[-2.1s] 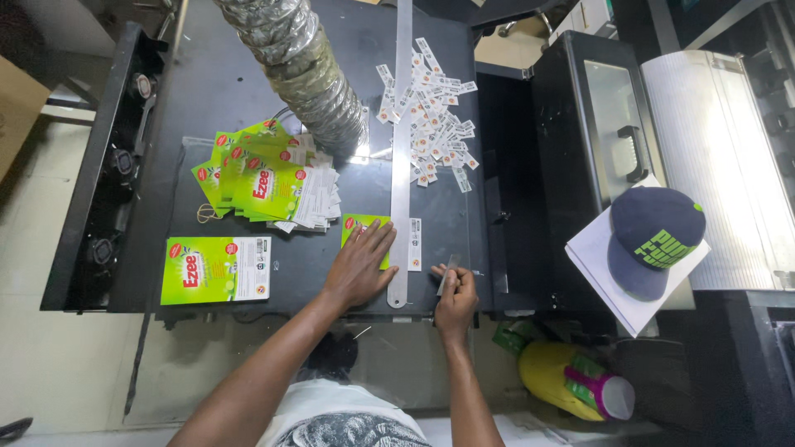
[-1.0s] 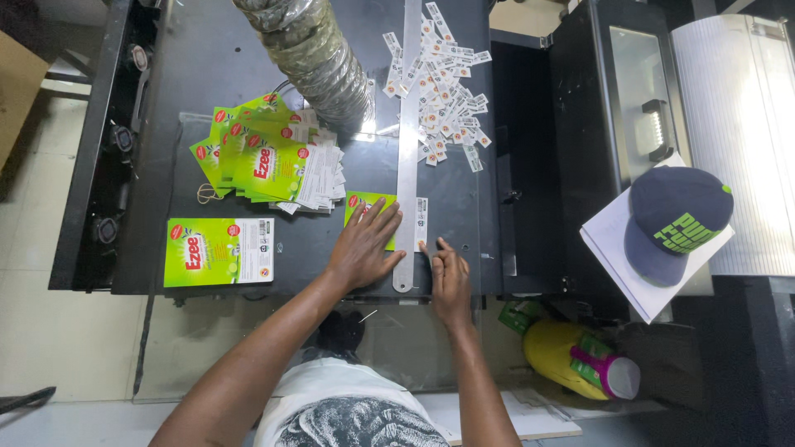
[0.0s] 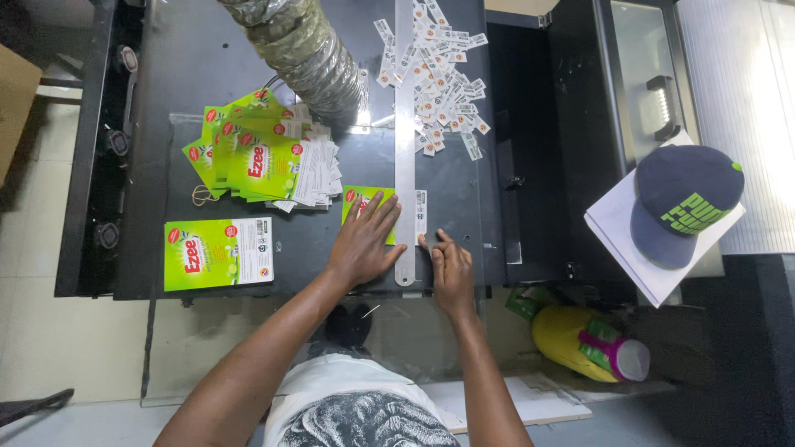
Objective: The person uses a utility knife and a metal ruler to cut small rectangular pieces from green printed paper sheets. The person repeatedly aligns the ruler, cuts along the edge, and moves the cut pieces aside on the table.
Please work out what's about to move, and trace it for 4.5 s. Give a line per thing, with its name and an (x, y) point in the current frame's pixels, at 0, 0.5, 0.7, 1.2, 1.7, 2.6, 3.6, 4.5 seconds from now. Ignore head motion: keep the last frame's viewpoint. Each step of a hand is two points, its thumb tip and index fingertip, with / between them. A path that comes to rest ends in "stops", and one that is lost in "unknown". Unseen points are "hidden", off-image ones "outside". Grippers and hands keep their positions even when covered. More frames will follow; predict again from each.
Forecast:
utility knife blade: (437, 255) (437, 255) (437, 254) (437, 255) (440, 252) (424, 192) (421, 257) (426, 236)
right hand: (436, 247)/(434, 253) (434, 247)/(432, 253) (436, 246)/(433, 253) (437, 247)/(433, 252) (442, 246)/(437, 250) (419, 188)/(420, 179) (422, 265)/(418, 256) (421, 241)/(419, 234)

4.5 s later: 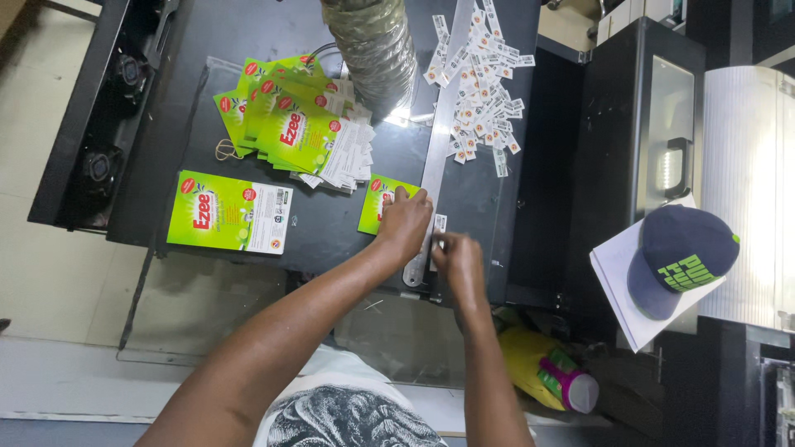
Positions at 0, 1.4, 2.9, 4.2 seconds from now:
utility knife blade: (439, 242) (453, 258) (479, 212) (464, 273)
green Ezee printed sheet: (397, 209) (345, 241) (305, 142) (305, 142)
green Ezee printed sheet: (230, 212) (230, 212) (235, 223) (388, 220)
small white paper strip: (439, 240) (459, 234) hidden hidden
left hand: (411, 236)/(424, 209) (374, 269)/(379, 248) (227, 273)/(242, 253) (385, 254)/(384, 263)
right hand: (433, 245)/(432, 238) (459, 253)/(460, 249) (489, 207)/(477, 215) (475, 269)/(463, 284)

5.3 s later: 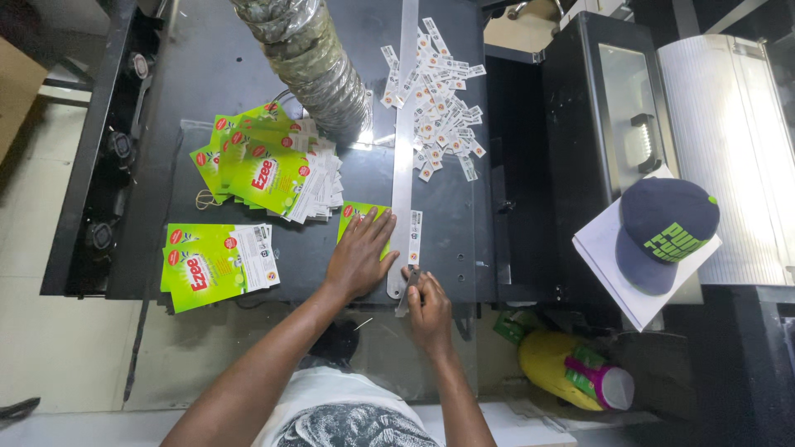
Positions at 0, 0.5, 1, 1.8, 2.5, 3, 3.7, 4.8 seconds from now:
utility knife blade: (407, 293) (406, 293) (406, 293) (406, 289) (429, 241) (416, 210) (413, 278) (423, 245)
left hand: (400, 253)/(396, 219) (399, 252)/(396, 219) (398, 251)/(396, 219) (398, 251)/(396, 219) (397, 282)/(399, 221) stops
right hand: (410, 280)/(407, 295) (410, 281)/(406, 295) (409, 281)/(408, 298) (408, 280)/(407, 295) (427, 242)/(431, 227) (414, 211)/(413, 201) (413, 283)/(413, 272) (423, 233)/(426, 227)

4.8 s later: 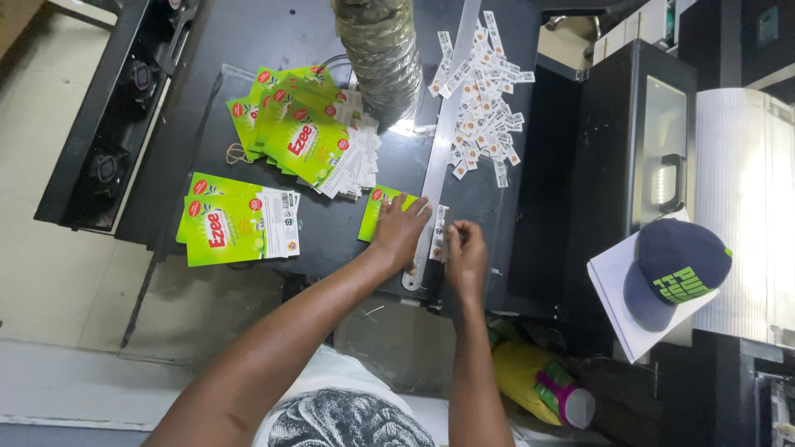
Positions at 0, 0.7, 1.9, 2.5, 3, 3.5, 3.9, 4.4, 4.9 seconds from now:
utility knife blade: (446, 242) (456, 271) (461, 237) (477, 280) (470, 281) (444, 285) (426, 279) stops
green Ezee printed sheet: (399, 221) (377, 237) (323, 137) stops
green Ezee printed sheet: (242, 227) (242, 227) (246, 224) (244, 214) (379, 223) (391, 225) (404, 227) stops
small white paper strip: (440, 232) (457, 233) (472, 196) (465, 188) stops
left hand: (410, 271)/(430, 211) (403, 284)/(405, 235) (286, 238)/(283, 204) (228, 270)/(252, 244) (372, 249)/(373, 257) (422, 253)/(417, 220) (426, 254)/(427, 222) (423, 252)/(430, 222) (423, 249)/(424, 218)
right hand: (449, 230)/(451, 225) (463, 268)/(466, 265) (471, 224)/(469, 226) (485, 279)/(479, 279) (477, 280)/(469, 281) (453, 283)/(446, 285) (432, 282)/(424, 288) stops

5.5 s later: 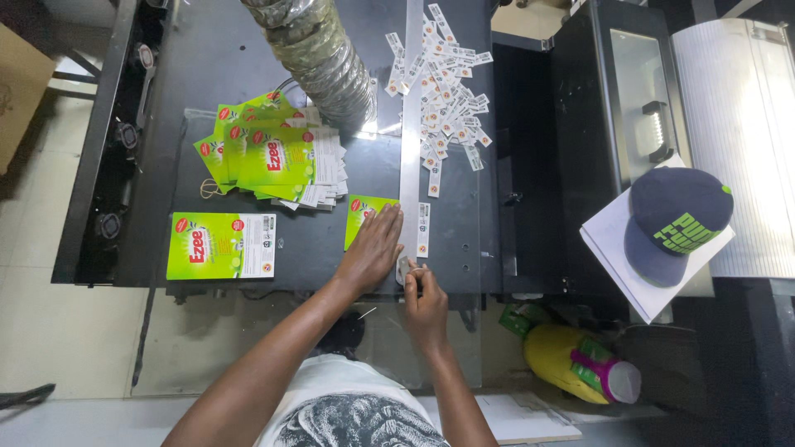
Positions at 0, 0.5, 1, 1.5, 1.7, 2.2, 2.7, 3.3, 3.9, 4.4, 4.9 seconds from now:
utility knife blade: (405, 271) (405, 270) (403, 271) (402, 271) (402, 271) (434, 266) (426, 207) (420, 251) (428, 221) (424, 246) (432, 229)
left hand: (404, 246)/(403, 214) (404, 245)/(403, 215) (403, 245)/(404, 217) (404, 244)/(405, 216) (404, 245)/(404, 216) (411, 269)/(405, 216) stops
right hand: (410, 274)/(406, 281) (410, 273)/(407, 281) (410, 272)/(406, 280) (409, 271)/(406, 277) (410, 270)/(407, 277) (447, 262)/(442, 264) (422, 201)/(422, 196) (418, 252)/(417, 246) (428, 222)/(427, 215) (419, 246)/(417, 242) (436, 234)/(438, 228)

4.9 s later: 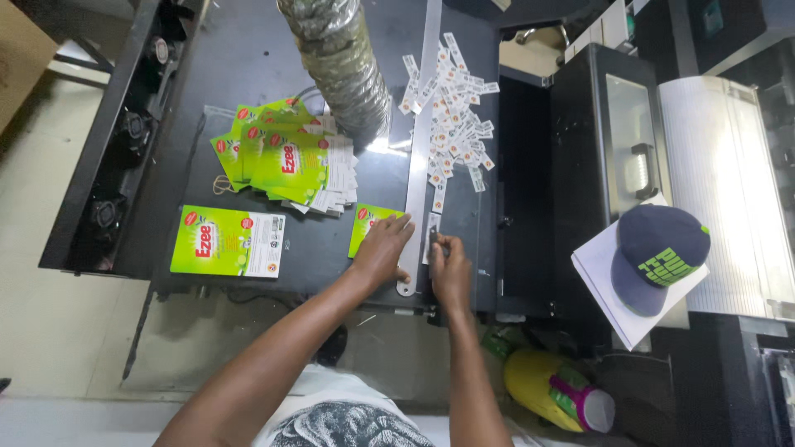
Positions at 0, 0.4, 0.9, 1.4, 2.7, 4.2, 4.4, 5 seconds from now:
utility knife blade: (434, 242) (445, 256) (445, 255) (444, 257) (446, 249) (409, 273) stops
green Ezee printed sheet: (385, 236) (358, 271) (329, 198) (290, 167) stops
green Ezee printed sheet: (227, 242) (227, 242) (227, 242) (229, 243) (376, 242) (390, 234) stops
small white paper strip: (431, 236) (446, 235) stops
left hand: (407, 279)/(414, 226) (386, 303)/(385, 268) (349, 221)/(359, 195) (278, 238)/(274, 207) (385, 270)/(399, 249) (406, 256)/(409, 227) stops
right hand: (437, 248)/(439, 242) (454, 250)/(454, 247) (452, 253)/(452, 250) (450, 254)/(451, 250) (451, 254)/(451, 249) (417, 276)/(413, 267) stops

